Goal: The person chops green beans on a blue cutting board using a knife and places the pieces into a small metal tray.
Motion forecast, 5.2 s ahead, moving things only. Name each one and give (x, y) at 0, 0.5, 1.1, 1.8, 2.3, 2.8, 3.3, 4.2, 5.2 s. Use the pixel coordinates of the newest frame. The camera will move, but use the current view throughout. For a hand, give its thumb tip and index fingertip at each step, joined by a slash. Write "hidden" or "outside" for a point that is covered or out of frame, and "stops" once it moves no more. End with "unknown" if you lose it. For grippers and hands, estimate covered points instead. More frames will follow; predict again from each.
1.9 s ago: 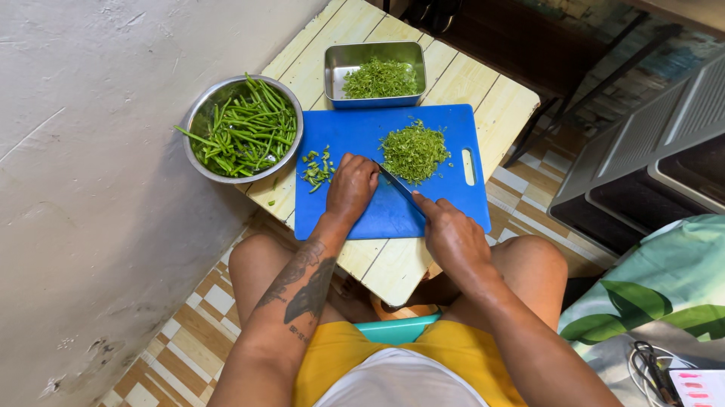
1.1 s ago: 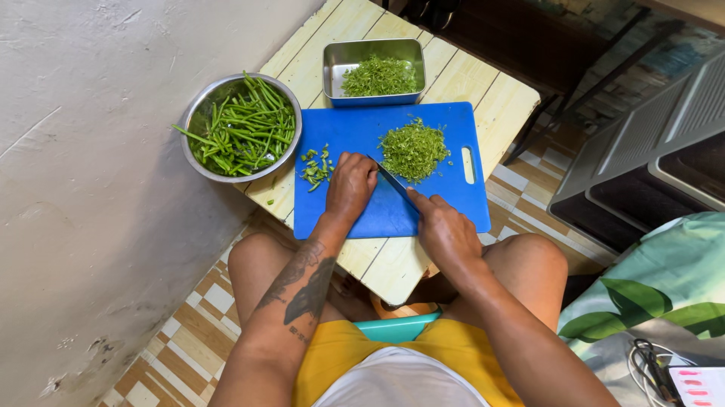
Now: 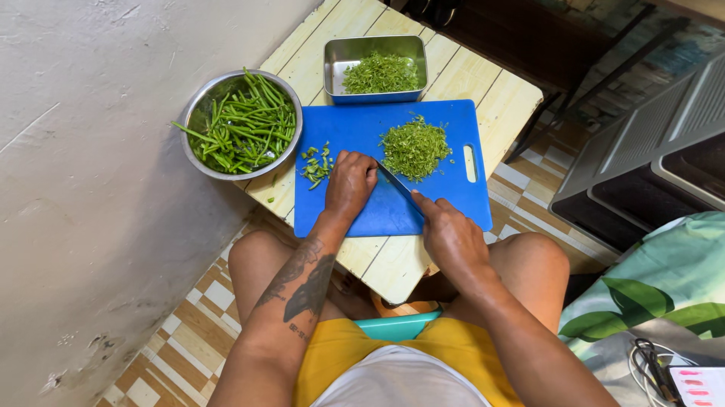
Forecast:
kitchen knife: (401, 188) (401, 188) (401, 189) (398, 189) (398, 185) (397, 181) (398, 190) (398, 178) (435, 154)
left hand: (373, 168)/(373, 166) (372, 169)/(372, 168) (372, 169)/(371, 168) (371, 169)/(370, 167) (370, 169)/(368, 169) (370, 170)/(366, 167) (370, 168)/(367, 163) (368, 165)/(366, 160) (367, 196)/(367, 189)
right hand: (429, 221)/(414, 193) (430, 219)/(413, 192) (428, 218)/(414, 192) (424, 220)/(410, 193) (427, 215)/(412, 190) (426, 212)/(412, 186) (425, 219)/(409, 193) (428, 211)/(412, 181) (461, 187)/(450, 158)

